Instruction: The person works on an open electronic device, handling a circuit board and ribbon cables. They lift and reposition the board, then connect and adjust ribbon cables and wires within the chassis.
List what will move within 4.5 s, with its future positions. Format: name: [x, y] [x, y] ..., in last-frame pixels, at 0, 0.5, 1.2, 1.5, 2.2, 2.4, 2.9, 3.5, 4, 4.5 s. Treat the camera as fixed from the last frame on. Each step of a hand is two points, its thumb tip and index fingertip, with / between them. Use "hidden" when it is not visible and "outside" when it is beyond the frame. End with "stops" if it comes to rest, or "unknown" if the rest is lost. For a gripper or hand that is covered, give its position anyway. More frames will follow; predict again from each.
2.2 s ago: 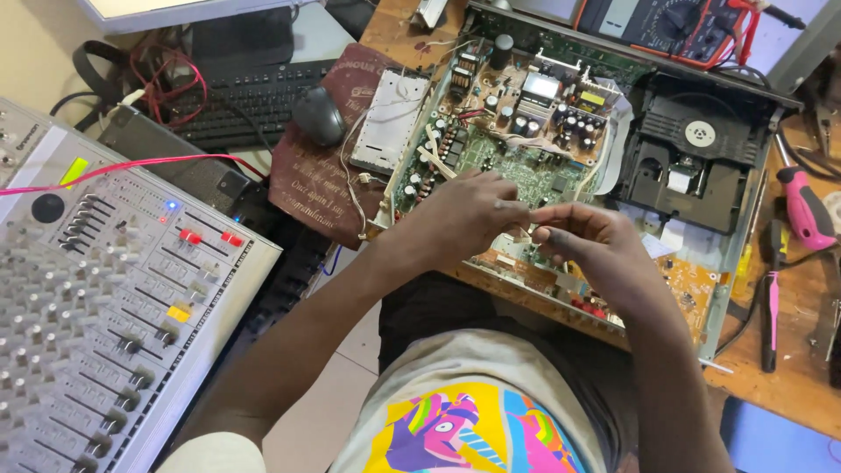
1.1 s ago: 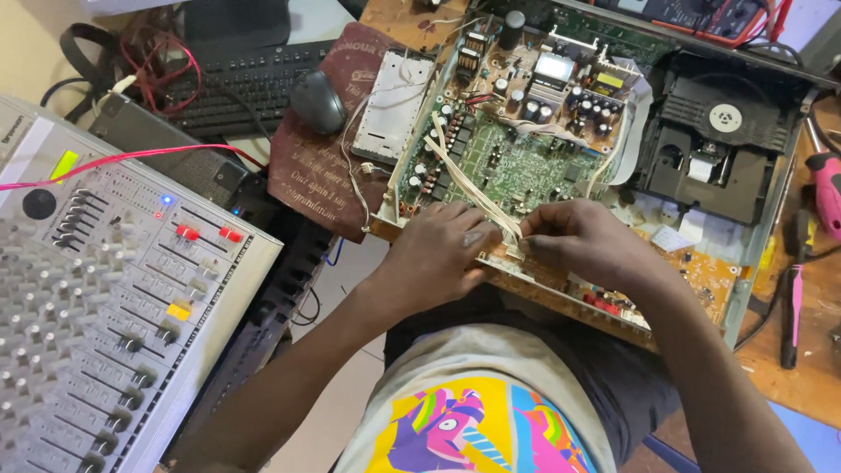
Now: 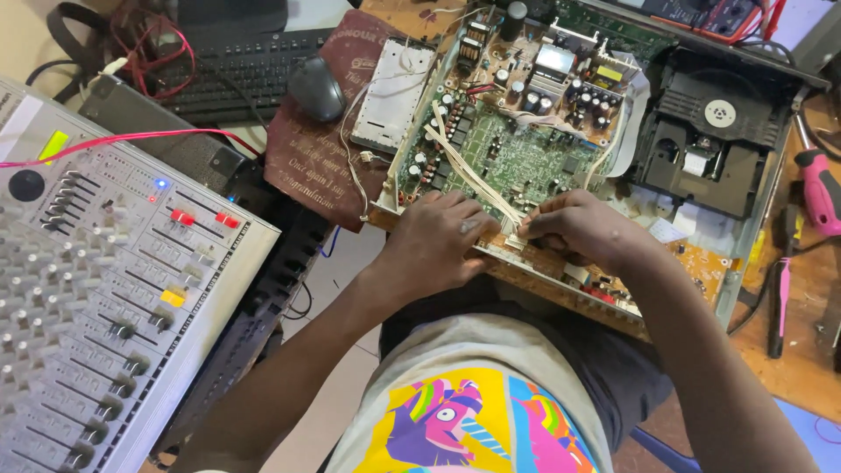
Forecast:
right hand: [528, 233]/[532, 245] [518, 238]/[522, 252] [521, 239]/[514, 236] [526, 236]/[518, 235] [527, 238]/[517, 238] [527, 239]/[517, 235] [528, 238]/[515, 235] [520, 243]/[517, 248] [530, 241]/[520, 236] [528, 255]/[526, 249]

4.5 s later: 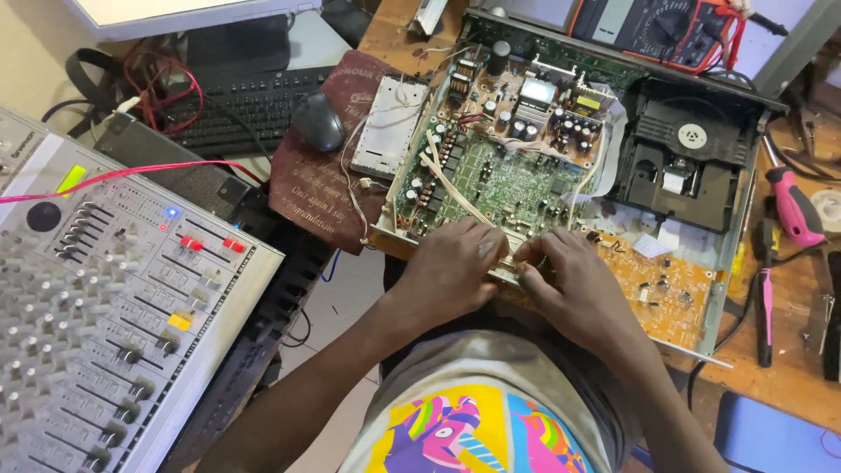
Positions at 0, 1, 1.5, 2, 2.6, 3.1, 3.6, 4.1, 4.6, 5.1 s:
thin white cable with connector: [578, 191] [578, 191] [578, 191] [578, 191] [578, 191] [578, 191] [640, 190] [660, 166] [619, 162] [677, 154]
left hand: [491, 292]/[492, 259] [492, 284]/[488, 258] [492, 286]/[490, 260] [494, 285]/[493, 258] [496, 284]/[494, 257] [508, 238]/[492, 215] [495, 215]/[500, 196] [522, 162]/[515, 154] [505, 198]/[518, 196] [549, 215]/[566, 207]
right hand: [524, 271]/[523, 266] [519, 257]/[516, 260] [520, 257]/[516, 261] [531, 258]/[522, 264] [531, 260]/[523, 265] [611, 186]/[615, 177] [623, 187]/[628, 158] [651, 181]/[651, 152] [599, 234]/[574, 240] [610, 244]/[600, 221]

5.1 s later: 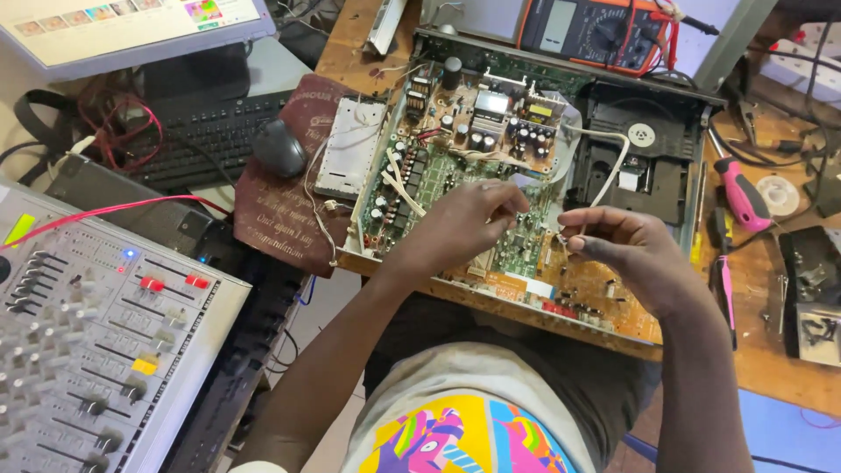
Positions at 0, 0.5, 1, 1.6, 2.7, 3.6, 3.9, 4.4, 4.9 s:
thin white cable with connector: [620, 158] [627, 161] [635, 159] [618, 156] [637, 148] [599, 172] stops
left hand: [511, 224]/[526, 215] [566, 249]/[558, 239] [550, 232]/[554, 230] [551, 245]/[556, 237] [579, 223]/[570, 223] [552, 247]/[559, 236] [551, 250]/[555, 241] [549, 244]/[555, 245] [551, 242]/[554, 244]
right hand: [571, 247]/[561, 225] [582, 239]/[580, 219] [594, 238]/[590, 236] [587, 243]/[580, 241] [603, 232]/[602, 208] [583, 246]/[588, 240] [581, 249]/[593, 243] stops

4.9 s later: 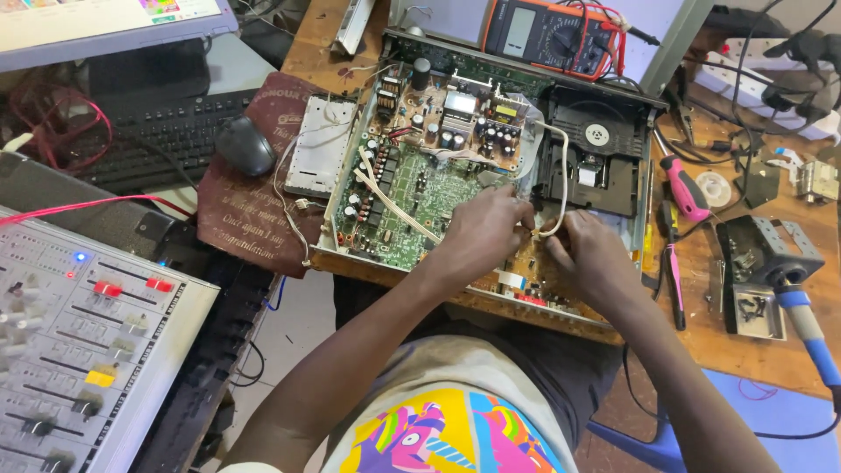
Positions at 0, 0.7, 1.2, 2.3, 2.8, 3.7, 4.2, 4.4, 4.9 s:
left hand: [520, 237]/[524, 239] [521, 236]/[525, 239] [522, 233]/[525, 237] [522, 232]/[526, 239] [520, 233]/[526, 240] [520, 235]/[525, 239] [529, 236]/[536, 229] [539, 243]/[535, 237] [536, 241]/[539, 241]

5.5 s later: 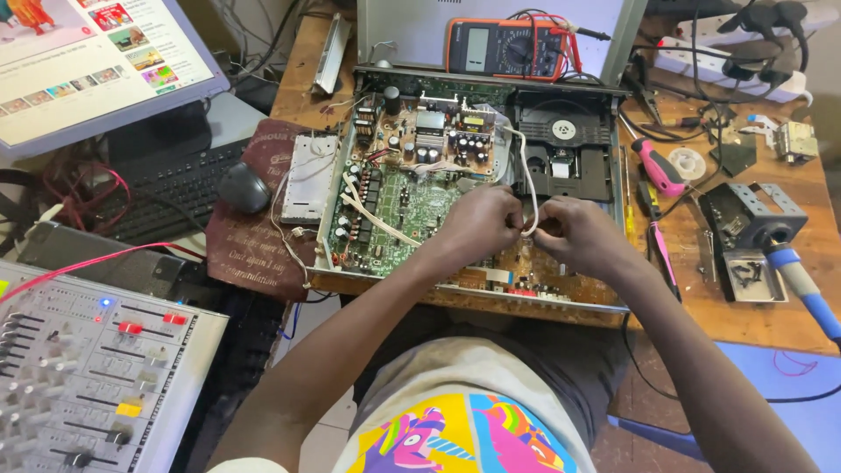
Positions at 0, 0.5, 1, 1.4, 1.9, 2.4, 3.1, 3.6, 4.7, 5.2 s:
thin white cable with connector: [527, 168] [538, 165] [540, 150] [540, 145] [536, 136] [531, 143] [527, 156] [528, 154] [459, 156] [461, 160]
left hand: [514, 234]/[516, 233] [516, 232]/[521, 229] [518, 213]/[521, 217] [524, 206]/[528, 206] [519, 203]/[521, 200] [491, 214]/[484, 209] [460, 223]/[469, 211] [425, 200]/[437, 190] [391, 200]/[406, 196] [395, 202]/[406, 198]
right hand: [533, 234]/[538, 232] [539, 229]/[532, 230] [547, 209]/[548, 161] [550, 195]/[550, 153] [539, 190]/[532, 168] [502, 209]/[502, 203] [503, 230]/[502, 230] [507, 237]/[504, 225] [440, 229]/[431, 219] [437, 224]/[426, 216]

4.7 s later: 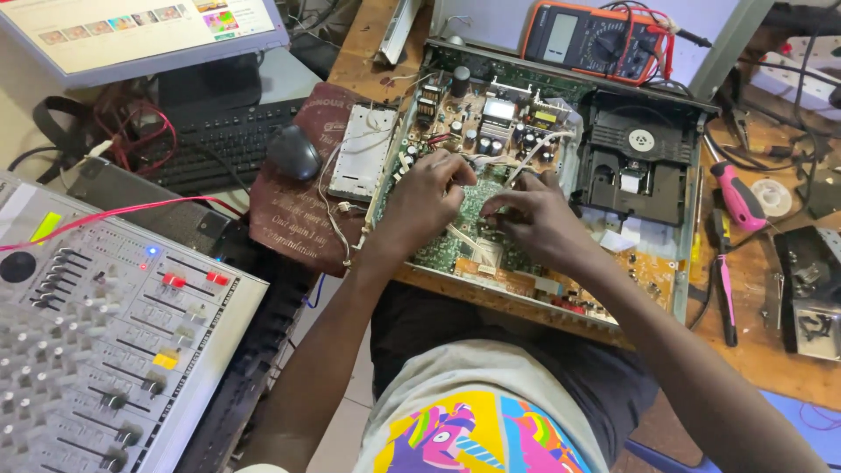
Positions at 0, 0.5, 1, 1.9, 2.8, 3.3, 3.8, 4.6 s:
left hand: [452, 193]/[469, 190] [456, 195]/[467, 192] [456, 195]/[467, 191] [478, 219]/[479, 219] [482, 218]/[478, 217] [482, 218]/[480, 217] [477, 219]/[476, 218] [479, 223]/[476, 224]
right hand: [496, 229]/[488, 218] [494, 224]/[484, 214] [495, 225]/[485, 218] [485, 225]/[490, 219] [505, 218]/[499, 212] [496, 224]/[493, 217] [501, 217]/[497, 210] [511, 203]/[504, 189]

